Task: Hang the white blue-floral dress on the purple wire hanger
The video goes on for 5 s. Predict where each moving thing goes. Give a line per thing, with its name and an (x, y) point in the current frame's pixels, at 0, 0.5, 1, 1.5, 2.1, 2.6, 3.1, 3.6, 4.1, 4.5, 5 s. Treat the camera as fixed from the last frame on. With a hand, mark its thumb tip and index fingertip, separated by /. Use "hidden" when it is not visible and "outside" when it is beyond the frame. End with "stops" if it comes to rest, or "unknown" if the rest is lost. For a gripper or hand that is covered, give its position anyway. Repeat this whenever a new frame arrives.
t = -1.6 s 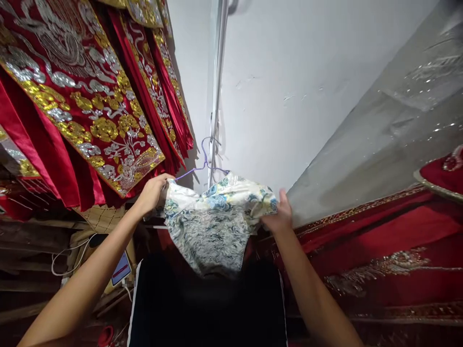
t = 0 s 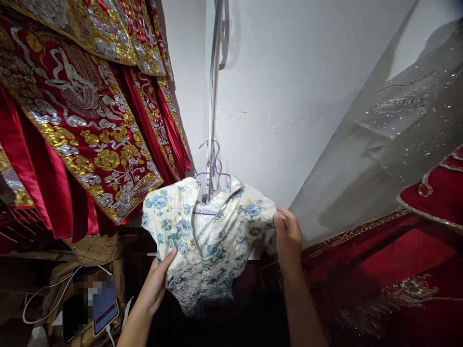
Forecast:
white blue-floral dress: (208, 239) (198, 234) (197, 234) (221, 227) (212, 223) (209, 230) (214, 229) (231, 239) (214, 291) (210, 266) (204, 257)
left hand: (177, 249)/(174, 241) (187, 258)/(188, 250) (183, 259)/(183, 252) (214, 269)/(216, 269) (211, 249)/(213, 247) (197, 193)/(199, 191) unknown
right hand: (277, 217)/(276, 213) (209, 256)/(213, 274) (212, 265)/(213, 279) (211, 262)/(210, 277) (227, 187)/(220, 195) (217, 210)/(215, 219) (216, 247)/(214, 261) (229, 263)/(230, 280) (230, 244)/(206, 252) (228, 218)/(226, 212) (233, 211)/(237, 218)

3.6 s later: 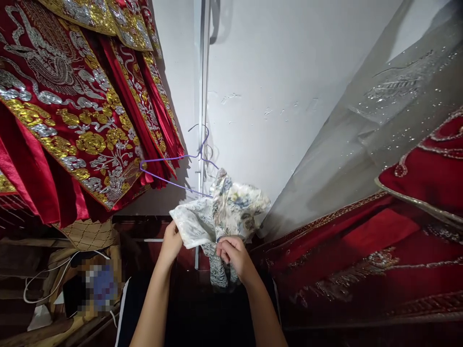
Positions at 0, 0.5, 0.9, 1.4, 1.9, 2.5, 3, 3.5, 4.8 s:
white blue-floral dress: (221, 222) (202, 267) (200, 246) (195, 239) (197, 222) (213, 226) (209, 220) (206, 243) (210, 221)
purple wire hanger: (192, 170) (192, 170) (192, 170) (192, 170) (213, 176) (201, 163) (208, 165) (168, 172) (200, 161)
left hand: (190, 226)/(188, 221) (212, 232)/(217, 221) (186, 248)/(185, 251) (162, 243)/(156, 249) (172, 179)/(181, 169) (159, 175)/(162, 174) (154, 184)/(156, 184) (201, 201)/(202, 175) (203, 231)/(203, 239)
right hand: (218, 243)/(219, 258) (219, 226)/(197, 233) (218, 202)/(216, 197) (224, 196)/(228, 202) (230, 209)/(228, 208) (250, 167)/(244, 169) (271, 183)/(256, 183) unknown

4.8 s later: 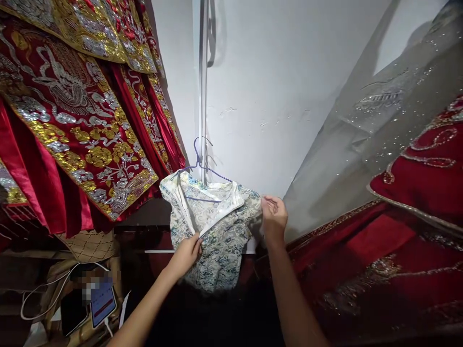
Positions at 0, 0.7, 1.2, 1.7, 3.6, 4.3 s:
white blue-floral dress: (211, 229) (198, 220) (198, 223) (206, 223) (206, 280) (200, 256)
left hand: (205, 239)/(205, 248) (199, 190)/(197, 174) (206, 200)/(206, 188) (205, 192)/(206, 187) (215, 259)/(218, 242) (179, 257)/(166, 261)
right hand: (262, 201)/(263, 203) (196, 260)/(198, 271) (203, 228)/(202, 234) (220, 216)/(218, 211) (213, 224)/(207, 230) (217, 189)/(212, 182)

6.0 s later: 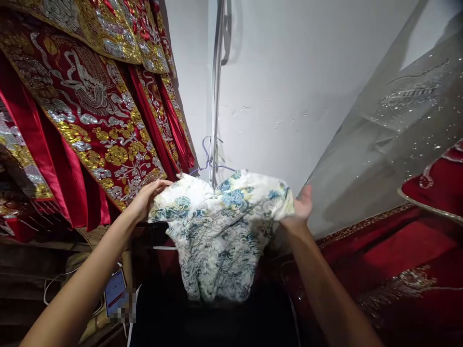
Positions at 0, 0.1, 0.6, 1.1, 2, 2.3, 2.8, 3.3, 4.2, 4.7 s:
white blue-floral dress: (218, 231) (220, 229) (214, 285) (210, 230) (197, 227) (194, 230) (196, 227) (206, 222) (211, 215) (200, 217)
purple wire hanger: (211, 170) (210, 167) (200, 219) (237, 176) (219, 174) stops
left hand: (163, 179)/(174, 184) (166, 178)/(175, 182) (208, 186)/(214, 197) unknown
right hand: (301, 184)/(264, 176) (305, 182)/(265, 174) (223, 229)/(224, 198) (246, 201)/(258, 174) (205, 243)/(201, 255) (215, 246)/(214, 255) (209, 248)/(205, 250) (217, 252)/(220, 267) (219, 190)/(216, 196) (217, 228)/(223, 239)

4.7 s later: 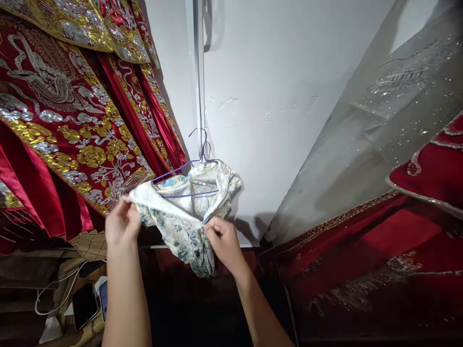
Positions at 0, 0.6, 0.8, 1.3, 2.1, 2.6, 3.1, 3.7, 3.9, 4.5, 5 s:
white blue-floral dress: (190, 217) (222, 262) (222, 273) (205, 246) (195, 237) (211, 221) (215, 231) (215, 238) (202, 295) (189, 237) (209, 219)
purple wire hanger: (195, 176) (195, 176) (195, 176) (195, 176) (208, 183) (198, 173) (204, 168) (195, 185) (187, 237) (151, 178) (193, 167)
left hand: (129, 197)/(133, 200) (223, 241)/(225, 246) (230, 244)/(237, 245) (186, 254)/(186, 255) (170, 182)/(177, 175) (168, 176)/(175, 172) (157, 189)/(162, 187) (190, 195)/(195, 188) (204, 241)/(208, 240) (138, 207)/(137, 198) (204, 227)/(207, 225)
right hand: (208, 227)/(214, 238) (236, 229)/(224, 238) (233, 231)/(214, 241) (211, 187)/(208, 183) (220, 209)/(224, 214) (255, 186)/(254, 181) unknown

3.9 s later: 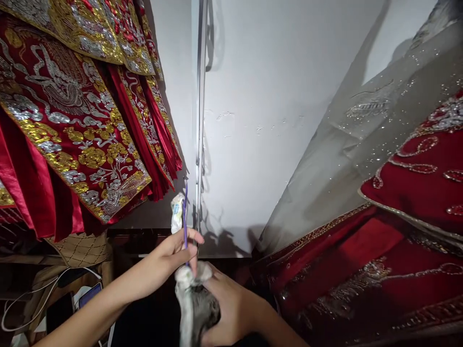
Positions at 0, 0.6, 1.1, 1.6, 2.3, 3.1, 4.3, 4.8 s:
white blue-floral dress: (194, 297) (183, 239) (203, 223) (200, 224) (197, 227) (197, 221) (201, 224) (200, 243)
purple wire hanger: (186, 231) (164, 179) (194, 174) (202, 183) stops
left hand: (198, 243)/(202, 242) (135, 208)/(135, 200) (197, 231)/(200, 230) (197, 254)/(199, 249) (195, 181)/(180, 181) (195, 201)/(185, 177) (161, 179)/(164, 180) (171, 197)/(170, 192)
right hand: (203, 337)/(188, 282) (222, 183)/(220, 189) (244, 181)/(240, 183) (234, 236)/(236, 233) (203, 258)/(202, 268) (195, 194)/(192, 199) (241, 221)/(239, 221) (232, 224)/(229, 224)

